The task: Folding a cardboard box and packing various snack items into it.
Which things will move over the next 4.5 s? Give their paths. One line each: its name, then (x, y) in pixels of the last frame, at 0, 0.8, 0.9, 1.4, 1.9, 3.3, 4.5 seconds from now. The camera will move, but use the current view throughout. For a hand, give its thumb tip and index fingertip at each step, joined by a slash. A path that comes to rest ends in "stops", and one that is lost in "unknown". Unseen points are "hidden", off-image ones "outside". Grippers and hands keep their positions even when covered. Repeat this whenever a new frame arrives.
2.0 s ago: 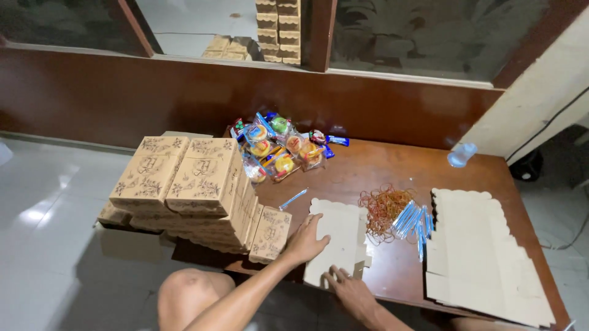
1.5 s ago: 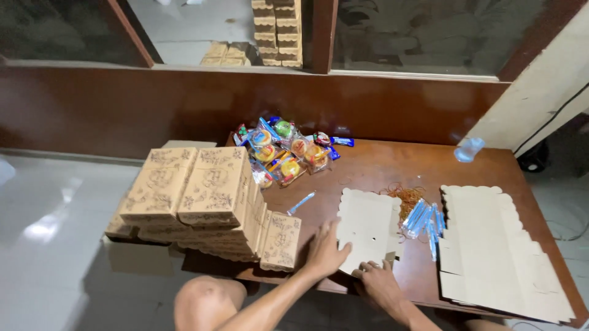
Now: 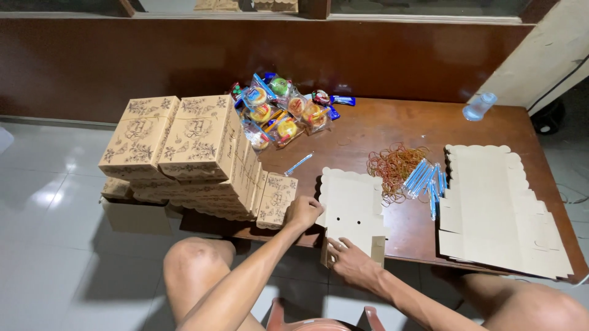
foldable cardboard box with scalloped lid: (352, 218) (356, 212) (354, 215) (364, 209) (369, 204) (376, 208) (385, 213)
left hand: (322, 208)/(323, 212) (329, 209)/(331, 205) (331, 209)/(333, 206) (338, 212)/(337, 213) (336, 211)/(335, 211) (344, 221)/(342, 218) (348, 220)/(346, 219)
right hand: (340, 268)/(329, 261) (321, 251)/(330, 226) (317, 252)/(328, 229) (330, 251)/(334, 227) (337, 242)/(345, 222) (343, 224)/(343, 204) (357, 215)/(364, 207)

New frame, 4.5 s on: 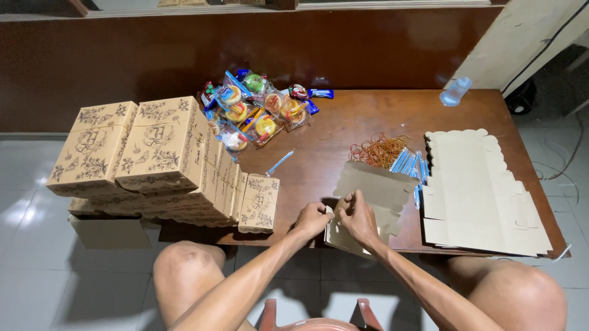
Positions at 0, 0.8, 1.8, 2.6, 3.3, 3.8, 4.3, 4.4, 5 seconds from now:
foldable cardboard box with scalloped lid: (368, 207) (363, 215) (360, 222) (360, 217) (360, 213) (356, 210) stops
left hand: (332, 216)/(330, 216) (325, 210)/(329, 210) (328, 214)/(331, 213) (320, 213)/(326, 215) (323, 203)/(327, 203) (320, 206)/(324, 205) (316, 211)/(321, 207) (319, 214)/(323, 211) (322, 216)/(323, 212)
right hand: (340, 211)/(347, 202) (333, 216)/(343, 222) (328, 215)/(340, 214) (329, 219)/(336, 217) (334, 214)/(343, 215) (329, 207)/(333, 204) (328, 215)/(333, 210) (331, 215)/(331, 209) (325, 216)/(328, 211)

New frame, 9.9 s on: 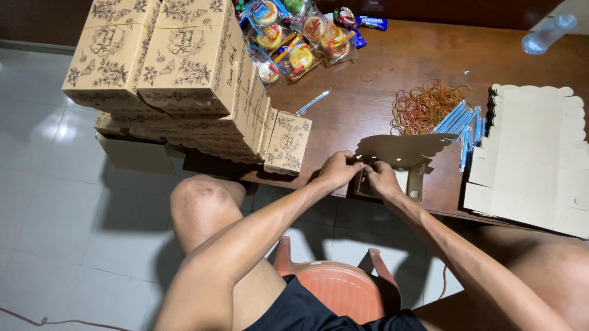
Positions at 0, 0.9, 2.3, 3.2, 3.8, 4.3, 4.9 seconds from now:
foldable cardboard box with scalloped lid: (393, 165) (391, 165) (381, 155) (376, 142) (370, 149) stops
left hand: (363, 167)/(359, 166) (361, 162)/(352, 150) (353, 133)/(353, 120) (384, 142)/(390, 133) (390, 139)/(381, 150) (372, 129)/(371, 126) (370, 133)/(371, 133)
right hand: (365, 166)/(363, 167) (358, 165)/(357, 163) (407, 148)/(425, 132) (406, 134)/(410, 129) (384, 150)/(388, 141) (384, 154)/(386, 138) (385, 142)/(385, 129)

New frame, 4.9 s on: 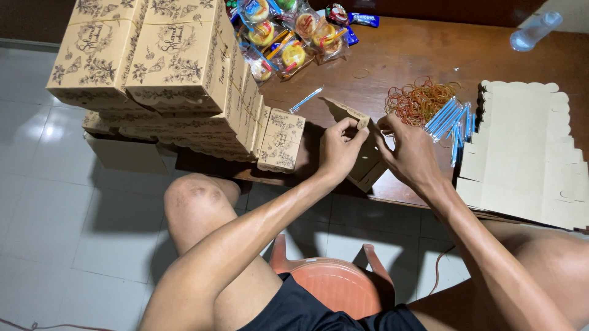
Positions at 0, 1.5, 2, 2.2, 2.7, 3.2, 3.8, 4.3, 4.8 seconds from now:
left hand: (363, 132)/(365, 131) (354, 121)/(356, 126) (365, 143)/(360, 145) stops
right hand: (378, 140)/(378, 128) (383, 143)/(378, 137) (377, 146)/(373, 141) (377, 148)/(378, 140) (382, 146)/(386, 145) (381, 141)/(381, 137) (380, 142)/(379, 135) (382, 141)/(380, 133) (383, 140)/(384, 133)

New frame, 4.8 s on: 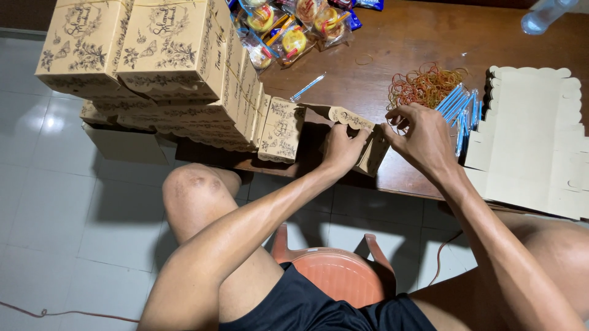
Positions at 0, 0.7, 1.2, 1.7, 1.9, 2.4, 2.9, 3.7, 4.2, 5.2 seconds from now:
foldable cardboard box with scalloped lid: (355, 138) (355, 133) (354, 131) (352, 124) (354, 123) (361, 124) (362, 128) (363, 134) (363, 148) (362, 138)
left hand: (365, 132)/(364, 136) (365, 127)/(358, 129) (364, 124)/(360, 123) (377, 133)/(373, 129) (373, 138)/(372, 131) (382, 147)/(379, 136) (391, 152)/(389, 139) (394, 182)/(390, 163) (388, 189)/(385, 164) (383, 187)/(388, 164)
right hand: (386, 128)/(387, 121) (385, 127)/(385, 122) (387, 131)/(385, 133) (386, 134)/(390, 133) (389, 128)/(391, 117) (401, 128)/(405, 123) (405, 130)/(408, 125) (394, 114)/(395, 114) (389, 152)/(392, 151) (392, 144)/(394, 142)

